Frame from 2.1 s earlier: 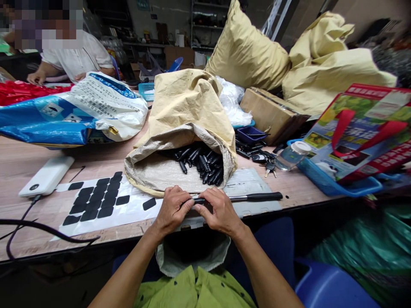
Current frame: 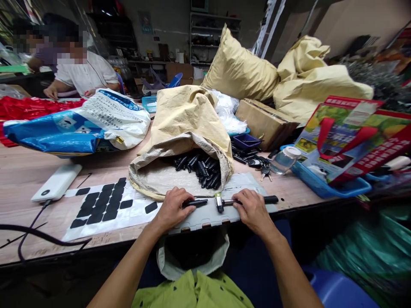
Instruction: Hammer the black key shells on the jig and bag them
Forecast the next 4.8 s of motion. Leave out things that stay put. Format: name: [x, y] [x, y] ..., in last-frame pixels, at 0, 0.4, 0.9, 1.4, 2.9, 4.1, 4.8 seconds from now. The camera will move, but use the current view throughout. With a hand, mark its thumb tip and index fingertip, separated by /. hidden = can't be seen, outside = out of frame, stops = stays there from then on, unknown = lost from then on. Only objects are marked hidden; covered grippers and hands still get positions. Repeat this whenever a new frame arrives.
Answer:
small mallet with black grip: [247, 201] [234, 214] [222, 222] [239, 218] [266, 207] stops
black key shell: [195, 203] [194, 204] [192, 205] [195, 204] [187, 200] [193, 201] [193, 200]
right hand: [237, 203]/[234, 200] [227, 206]/[220, 198] [214, 215]/[200, 202] [229, 206]/[221, 194] [196, 207]/[196, 199] [194, 203]/[195, 205] [192, 205]/[192, 201]

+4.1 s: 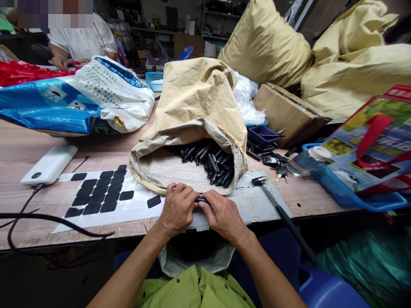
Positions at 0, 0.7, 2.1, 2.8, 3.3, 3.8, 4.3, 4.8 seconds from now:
small mallet with black grip: [282, 213] [282, 213] [282, 213] [282, 213] [280, 211] [258, 225] [234, 232] [236, 232]
left hand: [195, 201]/[199, 199] [195, 201]/[198, 198] [197, 207]/[202, 203] [192, 157]/[189, 153] [203, 193]/[201, 189] [201, 202]/[201, 197] stops
right hand: [202, 203]/[203, 204] [200, 205]/[200, 200] [205, 203]/[208, 212] [227, 237]/[222, 230] [271, 199]/[271, 193] [253, 211]/[248, 203] [223, 219]/[211, 201] [228, 217]/[217, 200]

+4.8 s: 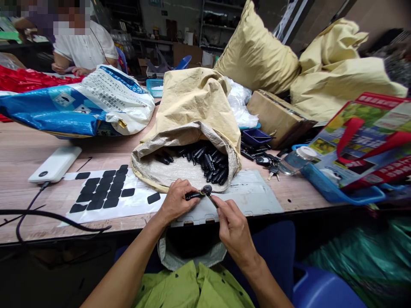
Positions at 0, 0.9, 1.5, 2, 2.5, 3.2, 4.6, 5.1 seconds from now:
small mallet with black grip: [230, 222] [254, 200] [255, 199] [255, 199] [255, 199] [255, 199] [255, 199] [256, 210]
black key shell: hidden hidden hidden hidden hidden hidden [187, 177] [200, 198]
left hand: [199, 197]/[199, 194] [195, 187]/[192, 198] [197, 192]/[199, 196] [196, 193]/[197, 196] [192, 193]/[195, 195] [204, 251]/[202, 246] [188, 178]/[188, 175] [203, 201]/[202, 196]
right hand: [223, 209]/[213, 194] [245, 198]/[239, 190] [201, 201]/[201, 197] [201, 196]/[202, 202] [206, 208]/[208, 188] [211, 204]/[204, 196] [246, 200]/[241, 190] [247, 203]/[245, 197]

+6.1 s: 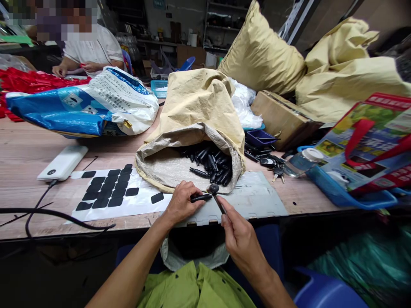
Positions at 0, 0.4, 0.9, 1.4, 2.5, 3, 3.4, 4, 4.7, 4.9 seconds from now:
small mallet with black grip: [232, 224] [257, 215] [275, 208] stops
left hand: [204, 200]/[203, 196] [204, 197]/[204, 197] [202, 192]/[201, 199] [201, 193]/[201, 199] [201, 193]/[197, 202] [201, 192]/[197, 201] [203, 195]/[200, 200] stops
right hand: [225, 218]/[218, 197] [251, 208]/[249, 194] [267, 196]/[266, 189] [209, 199]/[208, 201] [204, 201]/[205, 199] [204, 198]/[206, 202] [204, 202]/[206, 198] [206, 200]/[204, 200] [207, 199]/[204, 201] [205, 204]/[203, 197]

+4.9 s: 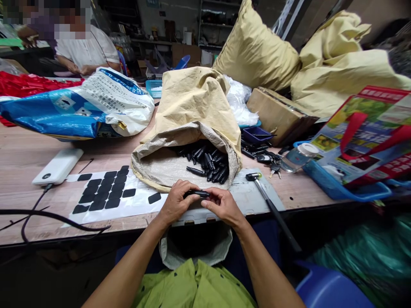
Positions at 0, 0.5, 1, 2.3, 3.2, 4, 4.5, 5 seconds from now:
black key shell: [196, 194] [198, 196] [198, 196] [199, 197] [199, 197] [196, 197] [200, 246] hidden
left hand: [198, 195]/[200, 192] [199, 198]/[201, 191] [199, 197]/[200, 193] [200, 197]/[199, 195] [196, 196]/[199, 195] [198, 198]/[199, 195] [187, 186]/[192, 179] [196, 175]/[197, 170]
right hand: [201, 202]/[200, 195] [203, 200]/[199, 194] [202, 201]/[200, 196] [200, 201]/[203, 203] [200, 197]/[203, 201] [200, 196]/[198, 199] [196, 249]/[197, 246] [227, 216]/[223, 212]

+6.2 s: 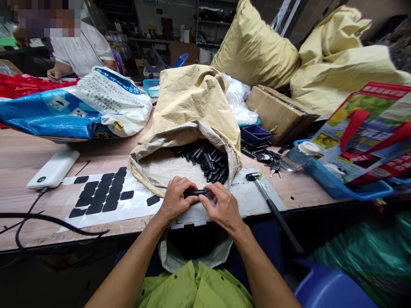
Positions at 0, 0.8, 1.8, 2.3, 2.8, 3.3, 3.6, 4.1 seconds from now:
small mallet with black grip: [271, 204] [273, 211] [227, 225] [240, 222] [228, 224] [271, 199] [265, 192] [262, 191]
right hand: [204, 194]/[205, 189] [268, 199]/[264, 191] [222, 213]/[211, 196] [229, 208]/[221, 193] [222, 213]/[211, 199] [268, 196]/[264, 180] [258, 186]/[256, 172] [254, 175]/[250, 171]

